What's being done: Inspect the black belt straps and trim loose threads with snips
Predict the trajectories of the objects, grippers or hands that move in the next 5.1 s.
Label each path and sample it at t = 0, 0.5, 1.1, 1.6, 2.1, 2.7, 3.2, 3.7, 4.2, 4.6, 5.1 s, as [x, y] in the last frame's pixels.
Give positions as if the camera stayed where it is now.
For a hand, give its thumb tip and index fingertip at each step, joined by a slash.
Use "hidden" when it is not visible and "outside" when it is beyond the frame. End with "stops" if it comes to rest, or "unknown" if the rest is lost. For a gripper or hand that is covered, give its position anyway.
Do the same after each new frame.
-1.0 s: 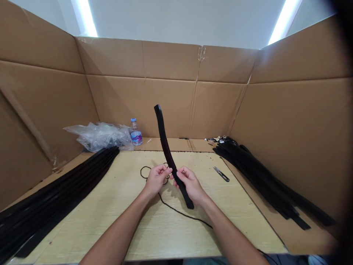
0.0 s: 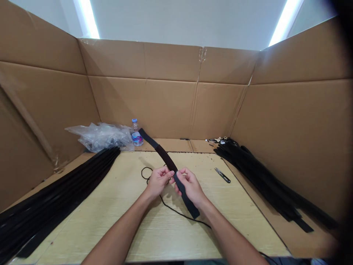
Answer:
left hand: [175, 172]/[169, 179] [176, 174]/[170, 178] [178, 177]/[175, 176] [178, 175]/[179, 176] [175, 172]/[171, 175] [176, 174]/[176, 177] [176, 170]/[172, 177] [179, 179]/[177, 173] [178, 176]/[177, 179] stops
right hand: [176, 174]/[178, 177] [172, 185]/[176, 178] [173, 184]/[173, 176] [180, 170]/[179, 178] [175, 176]/[174, 172] [177, 176]/[183, 178] [181, 169]/[181, 176] [175, 180]/[173, 176] [178, 172]/[176, 175] [182, 168]/[180, 176] [181, 171]/[180, 178]

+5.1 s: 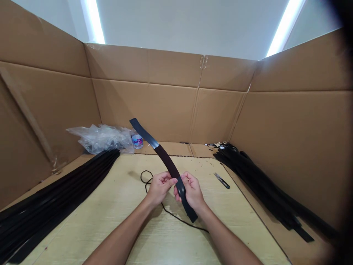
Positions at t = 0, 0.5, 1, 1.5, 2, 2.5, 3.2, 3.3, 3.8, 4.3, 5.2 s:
black strap with cord-wrapped middle: [172, 168] [172, 167] [169, 170] [168, 168] [170, 167] [167, 166] [170, 168] [169, 168] [171, 166] [170, 166] [165, 162]
left hand: [178, 179]/[178, 183] [178, 180]/[176, 183] [174, 176]/[171, 177] [174, 178]/[173, 178] [174, 179]/[173, 182] [175, 178]/[174, 178] [174, 174]/[172, 180] [174, 176]/[171, 180] [174, 178]/[172, 182] [176, 179]/[173, 184] [175, 180]/[174, 177]
right hand: [182, 175]/[180, 183] [182, 176]/[180, 183] [174, 184]/[173, 176] [174, 189]/[172, 179] [173, 192]/[178, 182] [172, 187]/[174, 180] [178, 178]/[178, 179] [176, 181]/[176, 177] [178, 180]/[181, 180] [172, 188]/[175, 182] [173, 185]/[174, 177]

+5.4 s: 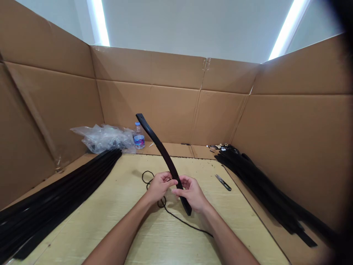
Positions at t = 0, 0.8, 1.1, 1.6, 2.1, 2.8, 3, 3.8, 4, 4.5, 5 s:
black strap with cord-wrapped middle: [170, 164] [172, 167] [172, 168] [169, 165] [172, 167] [170, 165] [171, 165] [172, 168] [171, 170] [172, 172] [169, 170]
black thread snips: [224, 183] [224, 183] [224, 183] [224, 183] [224, 183] [224, 183] [224, 183] [224, 183] [224, 183] [225, 184] [193, 174]
left hand: [178, 181]/[178, 179] [181, 181]/[181, 182] [181, 180]/[181, 182] [175, 175]/[171, 180] [176, 178]/[171, 182] [177, 181]/[178, 182] [179, 182]/[179, 183] [178, 178]/[176, 171] [178, 178]/[175, 171] [176, 177]/[176, 172] [175, 176]/[173, 170]
right hand: [172, 192]/[175, 183] [181, 175]/[181, 186] [181, 175]/[181, 186] [178, 182]/[178, 181] [175, 189]/[181, 181] [175, 187]/[180, 183] [180, 178]/[182, 185] [179, 177]/[180, 186] [181, 174]/[178, 184] [220, 181]/[217, 180] [194, 176]/[192, 175]

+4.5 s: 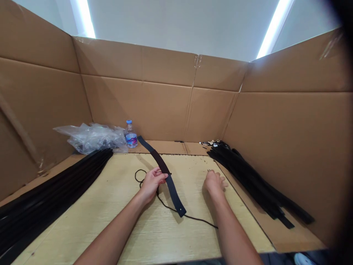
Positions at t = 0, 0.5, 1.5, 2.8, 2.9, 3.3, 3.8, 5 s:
black thread snips: [217, 179] [185, 171] hidden [173, 176] stops
right hand: [212, 177]/[209, 175] [187, 173]/[185, 172] unknown

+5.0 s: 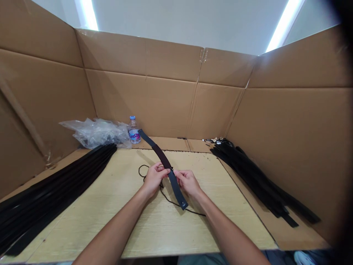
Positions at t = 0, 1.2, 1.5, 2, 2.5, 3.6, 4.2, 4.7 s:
black strap with cord-wrapped middle: [167, 164] [171, 164] [170, 166] [163, 182] [160, 187] [156, 188] stops
black thread snips: [178, 174] [194, 165] [193, 166] [187, 172] [183, 174] [180, 181] [182, 177] [185, 168]
thin black cord: [163, 194] [165, 197] [165, 196] [155, 175] stops
left hand: [172, 170]/[171, 165] [181, 183]/[178, 171] [177, 187]/[179, 177] [177, 191]/[176, 182] [175, 195]/[174, 186] [174, 191]/[173, 186] stops
right hand: [175, 171]/[178, 181] [180, 169]/[190, 169] [181, 172]/[189, 170] [176, 183]/[184, 176] [174, 187]/[182, 179] [172, 193]/[177, 187] [172, 188]/[180, 185] [182, 170]/[185, 176]

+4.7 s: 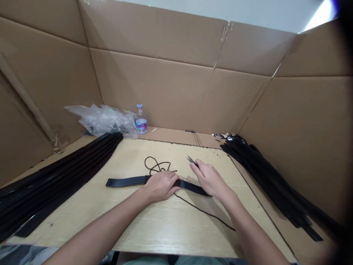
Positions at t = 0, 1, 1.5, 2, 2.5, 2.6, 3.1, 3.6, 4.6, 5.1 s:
black thread snips: [194, 163] [191, 185] [191, 186] [192, 185] [192, 186] [191, 186] stops
right hand: [191, 165]/[193, 172] [191, 188]/[187, 181] [191, 188]/[187, 182] [192, 188]/[187, 181] [191, 188]/[187, 182] [191, 189]/[186, 183] [191, 188]/[186, 181] [191, 188]/[186, 182] [189, 187]/[184, 180] [188, 186]/[182, 182]

